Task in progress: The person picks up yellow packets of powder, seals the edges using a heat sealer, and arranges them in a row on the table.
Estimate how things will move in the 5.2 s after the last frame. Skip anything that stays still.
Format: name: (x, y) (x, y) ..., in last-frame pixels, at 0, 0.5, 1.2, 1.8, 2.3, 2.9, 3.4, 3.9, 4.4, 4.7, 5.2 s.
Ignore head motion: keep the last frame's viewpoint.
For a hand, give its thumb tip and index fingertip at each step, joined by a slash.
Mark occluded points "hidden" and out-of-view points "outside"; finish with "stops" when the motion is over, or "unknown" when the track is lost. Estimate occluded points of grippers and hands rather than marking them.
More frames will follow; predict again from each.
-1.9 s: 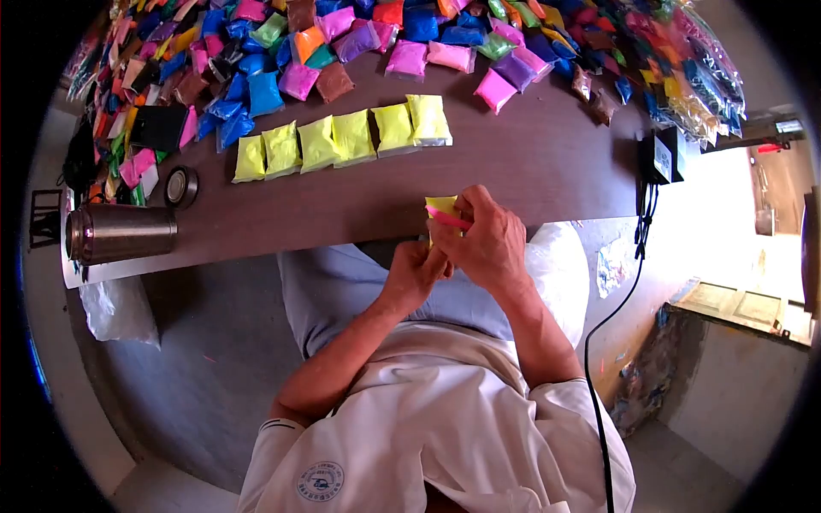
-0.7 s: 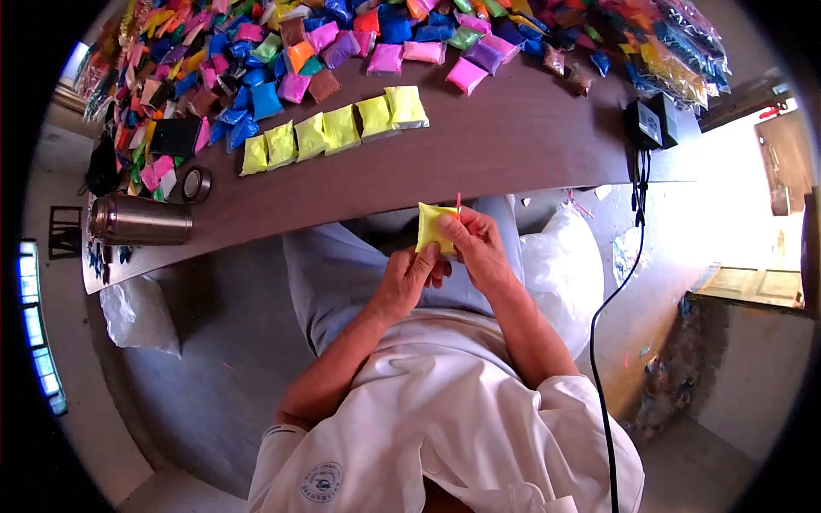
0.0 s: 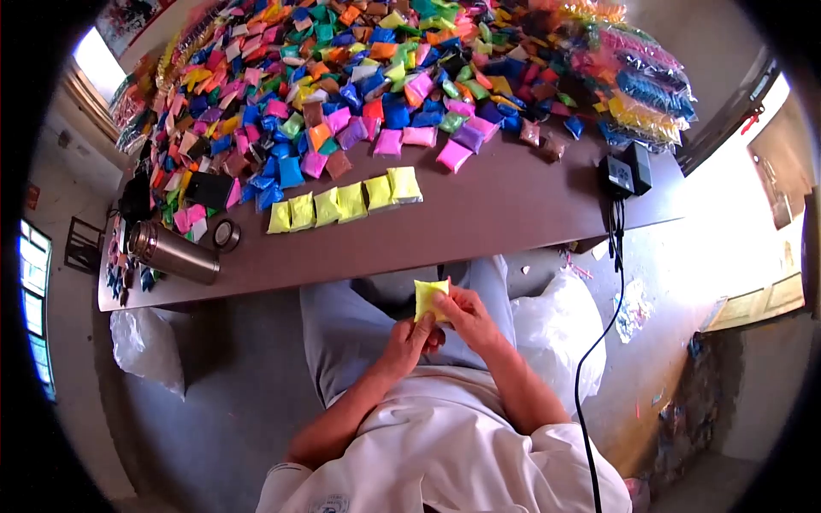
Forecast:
yellow powder packet: (430, 300) (459, 196) (433, 180) stops
yellow powder packet: (395, 72) (395, 72) (395, 72) (395, 72) (395, 72) (395, 72) (393, 74) (396, 131) (369, 216) (373, 213) (377, 217)
small pink plastic tool: (449, 282) (468, 179) (446, 155) hidden hidden hidden (405, 66) (415, 137) (404, 217) (393, 200) (402, 198)
left hand: (429, 314)/(435, 339) (409, 294)/(413, 328) (358, 214)/(364, 245) (362, 224)/(367, 246) (367, 224)/(369, 246) (370, 228)/(370, 246) (370, 229)/(367, 249) (374, 232)/(370, 247) (363, 227)/(372, 239) stops
right hand: (435, 300)/(431, 312) (459, 191)/(471, 201) (442, 166)/(452, 166) (454, 139)/(459, 142) (478, 53)/(474, 53) (433, 80)/(431, 76) (396, 77)/(406, 69) (405, 144)/(411, 135) (386, 228)/(389, 217) (367, 217)/(366, 213) (382, 207)/(376, 213)

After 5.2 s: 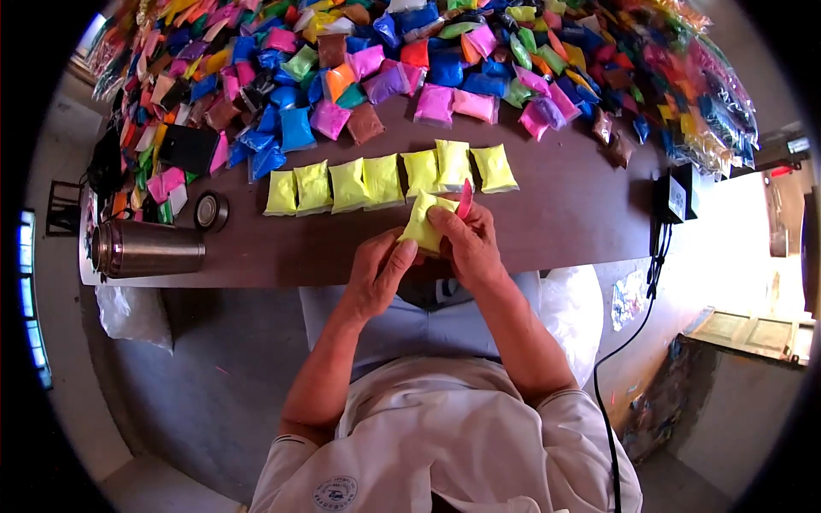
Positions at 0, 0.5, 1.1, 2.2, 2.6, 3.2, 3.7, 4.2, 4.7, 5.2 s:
yellow powder packet: (427, 222) (429, 222) (426, 219) (454, 226) (441, 225) (440, 226) (518, 199) (526, 163) stops
small pink plastic tool: (464, 200) (464, 208) (487, 205) (478, 209) (477, 214) (466, 212) (551, 206) (549, 164) (585, 176) (611, 194)
left hand: (411, 239)/(421, 244) (409, 245)/(418, 248) (407, 240)/(416, 247) (430, 255)/(421, 261) (430, 250)/(421, 256) (432, 253)/(419, 261) (430, 252)/(419, 261) (431, 247)/(420, 258) stops
right hand: (436, 210)/(426, 214) (426, 219)/(419, 219) (455, 204)/(442, 203) (461, 245)/(454, 238) (453, 232)/(445, 232) (438, 225)/(430, 218) (510, 208)/(522, 197) (526, 173)/(538, 162) (568, 175)/(557, 169) (611, 186)/(588, 187)

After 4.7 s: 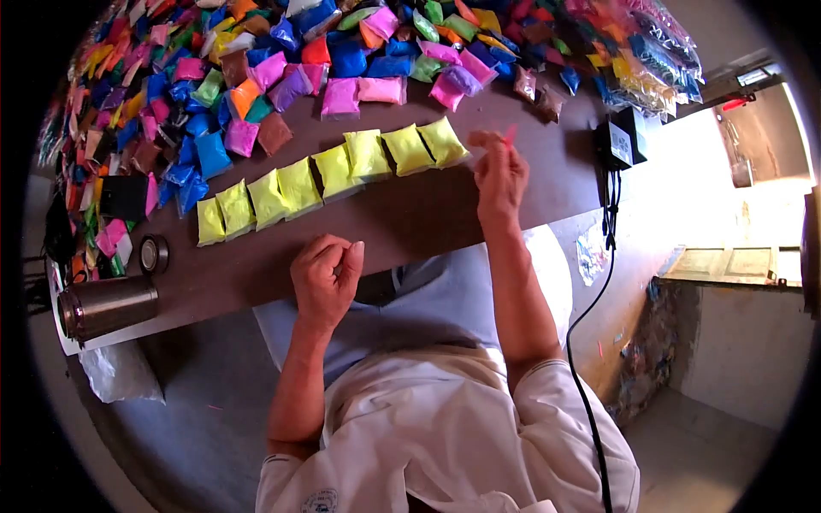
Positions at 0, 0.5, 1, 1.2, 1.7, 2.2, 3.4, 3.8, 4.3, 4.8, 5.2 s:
yellow powder packet: outside outside outside outside outside outside (356, 223) stops
small pink plastic tool: (508, 137) (541, 151) (526, 130) (528, 69) outside outside (395, 210) (392, 213) (387, 212) (401, 211) (397, 213)
right hand: (488, 139)/(476, 136) (539, 142)/(513, 148) (515, 122)/(492, 126) (507, 62)/(494, 65) outside outside (352, 239)/(346, 231) (352, 231)/(342, 227) (349, 227)/(344, 224) (357, 217)/(350, 223) (357, 218)/(349, 223)

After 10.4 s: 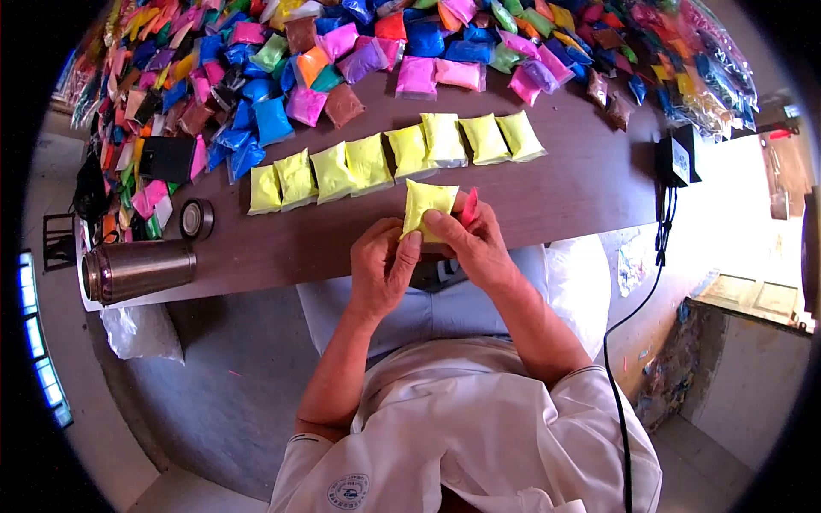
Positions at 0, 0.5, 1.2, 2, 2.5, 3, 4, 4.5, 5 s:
yellow powder packet: (428, 209) (429, 211) (422, 209) (421, 212) (424, 214) (423, 210) (426, 213) (422, 211) (451, 203)
small pink plastic tool: (470, 206) (468, 204) (468, 203) (472, 203) (475, 196) (463, 201) (460, 193) (503, 199) (495, 183)
left hand: (417, 232)/(414, 249) (424, 234)/(416, 250) (421, 234)/(418, 249) (411, 231)/(418, 239) (418, 237)/(414, 247) (423, 237)/(415, 247) (426, 237)/(415, 248) (421, 235)/(412, 251) (434, 247)/(417, 252)
right hand: (431, 214)/(419, 213) (428, 214)/(419, 213) (424, 215)/(416, 211) (431, 213)/(416, 214) (435, 200)/(422, 207) (420, 218)/(413, 218) (415, 206)/(413, 200) (452, 194)/(453, 193) (463, 198)/(448, 197)

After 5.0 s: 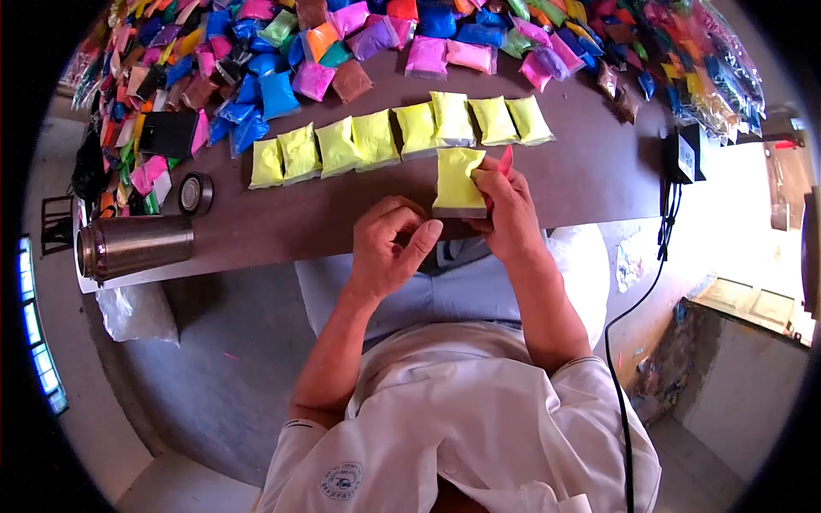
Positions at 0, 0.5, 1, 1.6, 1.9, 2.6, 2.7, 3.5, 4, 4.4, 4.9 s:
yellow powder packet: (459, 181) (441, 192) (515, 161) (566, 120) (555, 123) stops
small pink plastic tool: (504, 163) (485, 183) (553, 163) (600, 125) (588, 125) (534, 104) (508, 101) (373, 120) hidden hidden hidden
right hand: (472, 176)/(456, 175) (439, 197)/(430, 186) (524, 163)/(513, 164) (577, 119)/(577, 117) (567, 120)/(573, 118) (503, 106)/(520, 103) (477, 107)/(494, 99) (371, 135)/(376, 116) (307, 161)/(315, 153) outside/(485, 8) outside

